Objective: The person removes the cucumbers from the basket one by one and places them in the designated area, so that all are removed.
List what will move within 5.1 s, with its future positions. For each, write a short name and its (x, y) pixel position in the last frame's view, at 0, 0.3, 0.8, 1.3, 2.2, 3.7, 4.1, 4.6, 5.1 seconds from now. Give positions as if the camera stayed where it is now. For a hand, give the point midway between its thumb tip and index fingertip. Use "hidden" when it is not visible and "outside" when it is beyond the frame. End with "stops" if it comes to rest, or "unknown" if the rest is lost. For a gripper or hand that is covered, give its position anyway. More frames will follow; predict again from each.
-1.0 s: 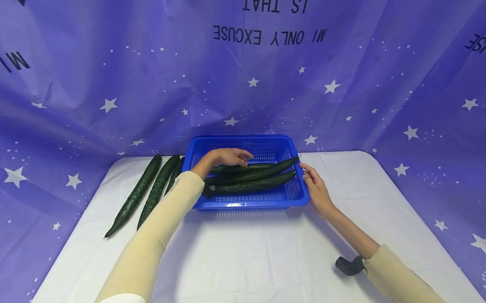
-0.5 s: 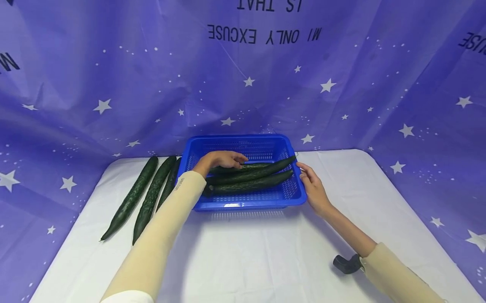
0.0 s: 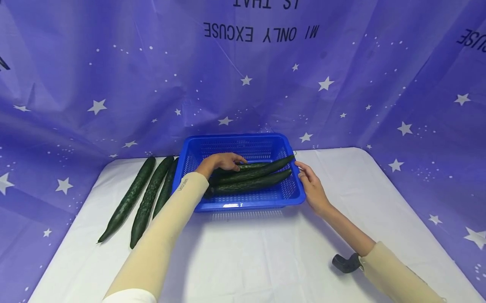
short dark green cucumber: (238, 167) (238, 169) (238, 168) (240, 157) (214, 142) (126, 173) (115, 182) (118, 189) (118, 193)
left hand: (243, 168) (243, 168) (242, 167) (244, 157) (217, 138) (127, 165) (118, 174) (119, 182) (119, 186)

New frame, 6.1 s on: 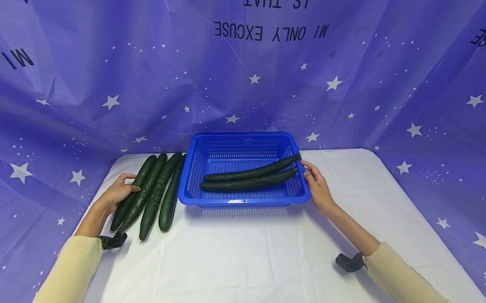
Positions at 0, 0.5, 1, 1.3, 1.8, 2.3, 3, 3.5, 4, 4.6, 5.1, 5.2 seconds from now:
long dark green cucumber: (254, 173) (254, 173) (254, 173) (254, 173) (254, 173) (254, 173) (254, 173) (254, 172) (254, 172) (252, 165) (248, 143) (245, 138)
left hand: (135, 183) (134, 181) (144, 159) (169, 147) (209, 140) (233, 140) (252, 157) (251, 172) (250, 173) (248, 165) (243, 143) (241, 138)

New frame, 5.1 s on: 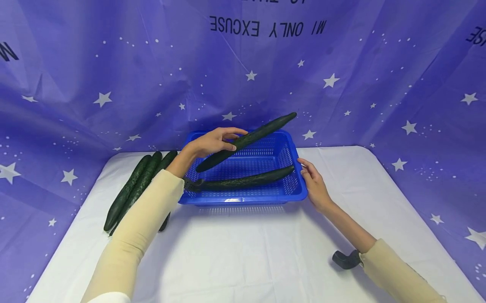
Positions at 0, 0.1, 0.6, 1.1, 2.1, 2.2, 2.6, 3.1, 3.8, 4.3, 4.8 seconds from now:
long dark green cucumber: (245, 141) (242, 136) (230, 128) (183, 135) (113, 177) (110, 182) (106, 195) (107, 201) stops
left hand: (240, 141) (238, 136) (224, 128) (182, 132) (113, 172) (111, 176) (106, 188) (109, 192) (111, 192) (111, 192) (117, 168)

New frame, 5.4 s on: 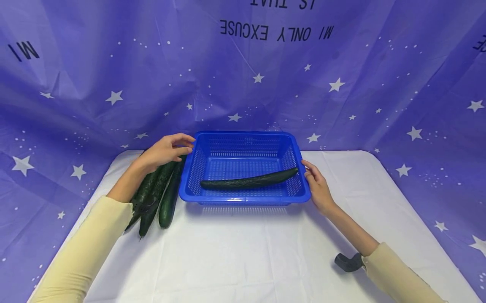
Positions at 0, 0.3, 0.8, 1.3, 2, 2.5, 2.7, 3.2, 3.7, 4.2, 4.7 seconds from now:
long bumpy dark green cucumber: (250, 182) (250, 182) (250, 182) (250, 182) (251, 181) (251, 179) (251, 177) (250, 152) (237, 134) (222, 129) (204, 133)
left hand: (192, 147) (226, 156) (251, 161) (256, 173) (255, 180) (255, 178) (255, 176) (251, 147) (235, 128) (220, 123) (204, 122)

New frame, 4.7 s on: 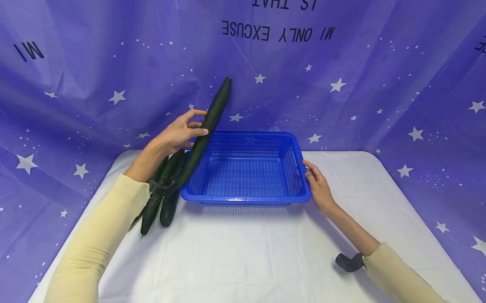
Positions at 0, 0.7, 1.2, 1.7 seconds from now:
long bumpy dark green cucumber: (205, 133) (168, 149) (140, 165) (121, 178)
left hand: (205, 122) (169, 134) (141, 149) (124, 159)

